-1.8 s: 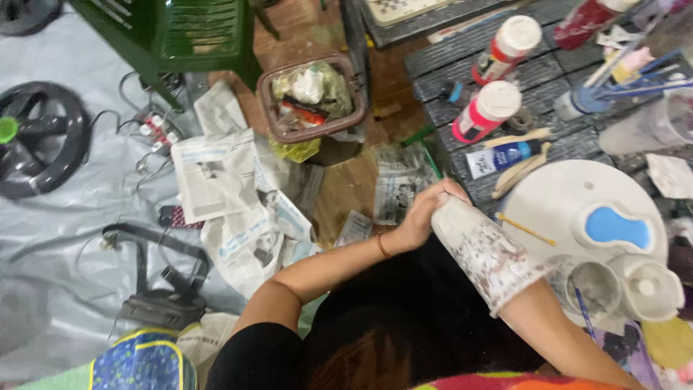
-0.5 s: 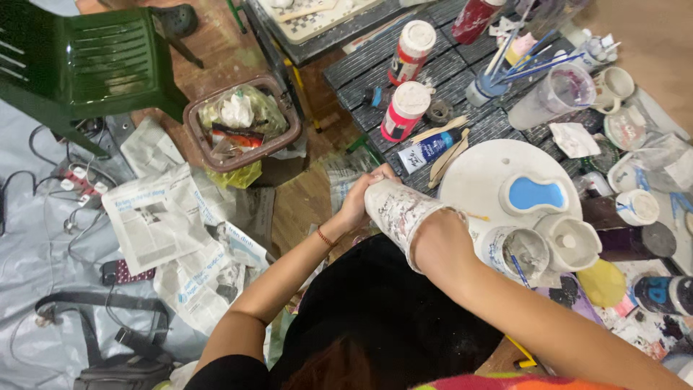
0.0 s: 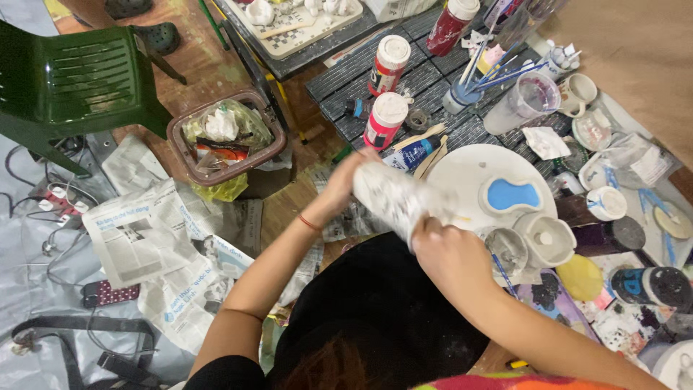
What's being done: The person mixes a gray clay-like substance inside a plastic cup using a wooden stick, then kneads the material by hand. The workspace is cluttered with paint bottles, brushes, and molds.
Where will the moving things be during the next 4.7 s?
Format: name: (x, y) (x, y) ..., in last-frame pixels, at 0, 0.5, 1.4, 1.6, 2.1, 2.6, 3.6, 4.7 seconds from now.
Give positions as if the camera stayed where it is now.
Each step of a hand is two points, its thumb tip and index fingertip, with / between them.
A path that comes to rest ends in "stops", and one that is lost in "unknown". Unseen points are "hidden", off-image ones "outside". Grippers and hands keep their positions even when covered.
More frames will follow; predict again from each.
clay-smeared plastic cup: (401, 202) (402, 209) (438, 214) (447, 222) (447, 248) (441, 225) (441, 242) outside
left hand: (363, 156)/(378, 162) (380, 153)/(394, 166) (385, 165)/(406, 164) (406, 177)/(416, 180) (424, 192)/(429, 202) (422, 168)/(436, 184) (441, 189)/(445, 203) (527, 354)/(532, 333)
right hand: (435, 237)/(434, 218) (443, 236)/(440, 218) (467, 234)/(464, 240) (472, 241)/(464, 235) (454, 265)/(447, 251) (493, 281)/(480, 255) (472, 258)/(454, 224) outside

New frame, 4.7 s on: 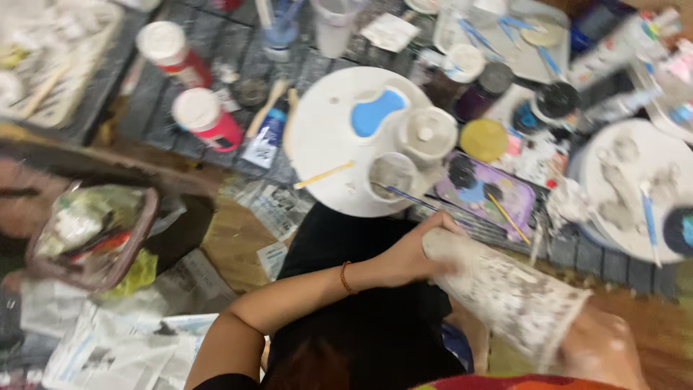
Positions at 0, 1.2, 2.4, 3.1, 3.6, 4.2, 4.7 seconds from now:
clay-smeared plastic cup: (507, 297) (537, 277) (512, 282) (515, 287) (512, 287) stops
left hand: (458, 270)/(458, 242) (514, 268)/(525, 236) (503, 274)/(509, 244) (503, 277)/(510, 247) (498, 280)/(508, 247) (496, 282)/(506, 250) (497, 280)/(512, 249)
right hand: (548, 340)/(539, 310) (561, 279)/(557, 260) (521, 232)/(523, 225) (576, 308)/(619, 298) (547, 298)/(556, 278) (544, 296)/(554, 283) (550, 304)/(563, 293)

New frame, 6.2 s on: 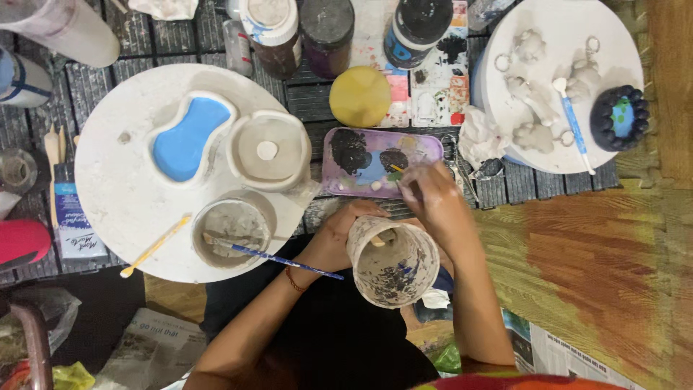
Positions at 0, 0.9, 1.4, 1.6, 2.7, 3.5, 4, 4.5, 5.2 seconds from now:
clay-smeared plastic cup: (392, 260) (389, 258) (390, 261) (392, 274) (390, 254) (393, 256) (394, 261) stops
right hand: (404, 187)/(408, 175) (408, 285)/(394, 264) (426, 262)/(426, 260) (432, 191)/(429, 181) (414, 263)/(424, 250) (438, 259)/(429, 245) (402, 274)/(390, 256) (383, 267)/(384, 253) (397, 274)/(400, 264)

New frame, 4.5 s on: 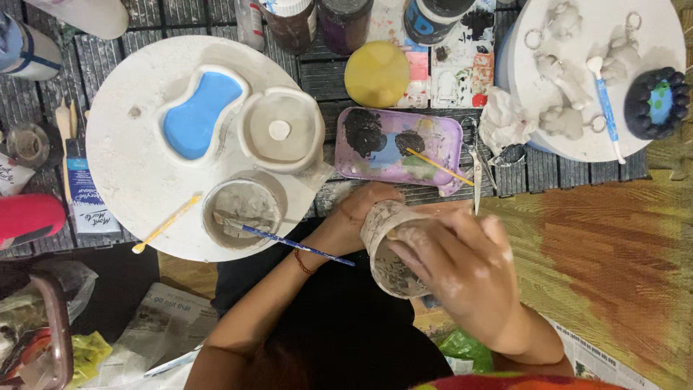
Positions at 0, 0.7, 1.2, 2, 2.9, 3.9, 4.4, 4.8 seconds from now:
wooden mixing stick: hidden hidden hidden hidden (417, 271) (395, 244) (401, 244) (407, 244)
left hand: (398, 238)/(397, 195) (395, 233)/(398, 197) (394, 233)/(398, 202) (396, 237)/(403, 209) (393, 243)/(398, 208) (391, 235)/(393, 215) (390, 234)/(395, 220) (391, 231)/(399, 219)
right hand: (399, 249)/(401, 234) (412, 257)/(416, 246) (431, 266)/(409, 250) (427, 272)/(420, 254) (455, 310)/(457, 296) (439, 280)/(413, 254) (433, 261)/(429, 242) (439, 259)/(425, 239)

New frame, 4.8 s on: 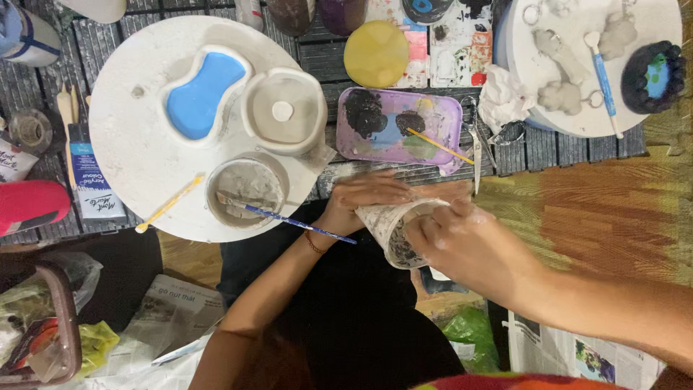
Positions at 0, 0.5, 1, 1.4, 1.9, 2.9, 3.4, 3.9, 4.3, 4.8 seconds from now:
clay-smeared plastic cup: (403, 230) (407, 231) (413, 229) (413, 232) (418, 235) (424, 240) (419, 237) (411, 241) (410, 243) (414, 236)
wooden mixing stick: (412, 224) (418, 224) (428, 234) (430, 238) (430, 241) (431, 248) (436, 235) (426, 248) (424, 244) (422, 240)
left hand: (396, 213)/(404, 200) (398, 214)/(406, 202) (396, 214)/(404, 199) (399, 218)/(404, 200) (410, 265)/(432, 178) (409, 248)/(419, 194) (404, 232)/(413, 190) (404, 224)/(412, 197) (400, 221)/(413, 193) (401, 216)/(404, 192)
right hand: (445, 239)/(431, 218) (457, 259)/(436, 235) (476, 287)/(452, 252) (490, 291)/(462, 245) (457, 271)/(435, 246) (446, 255)/(470, 255) (450, 256)/(460, 254) (436, 256)/(428, 234) (439, 258)/(432, 250) (427, 256)/(430, 253)

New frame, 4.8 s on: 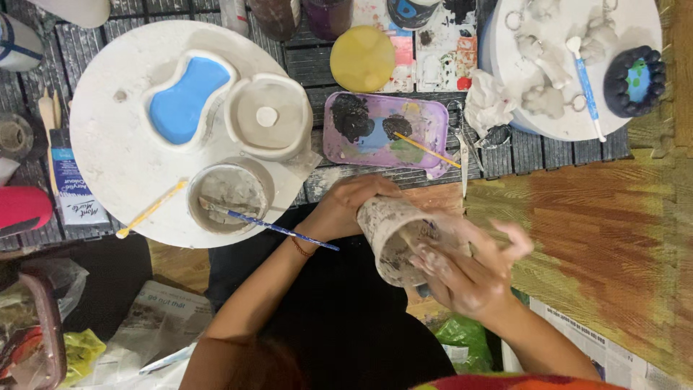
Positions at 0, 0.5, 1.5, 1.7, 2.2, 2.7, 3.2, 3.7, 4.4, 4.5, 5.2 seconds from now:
clay-smeared plastic cup: (403, 238) (399, 239) (409, 215) (409, 212) (433, 186) (516, 113) (387, 89) stops
wooden mixing stick: (410, 242) (403, 243) (411, 215) (399, 211) (432, 186) (521, 104) (387, 78) stops
left hand: (390, 218)/(393, 195) (391, 220)/(394, 196) (391, 213)/(390, 185) (392, 213)/(389, 184) (419, 214)/(397, 166) (422, 256)/(408, 173) outside outside outside outside outside
right hand: (416, 257)/(419, 254) (410, 248)/(404, 237) (416, 232)/(412, 231) (416, 233)/(403, 221) (419, 275)/(506, 202) (452, 150)/(570, 98) (405, 109)/(483, 19) outside outside outside outside

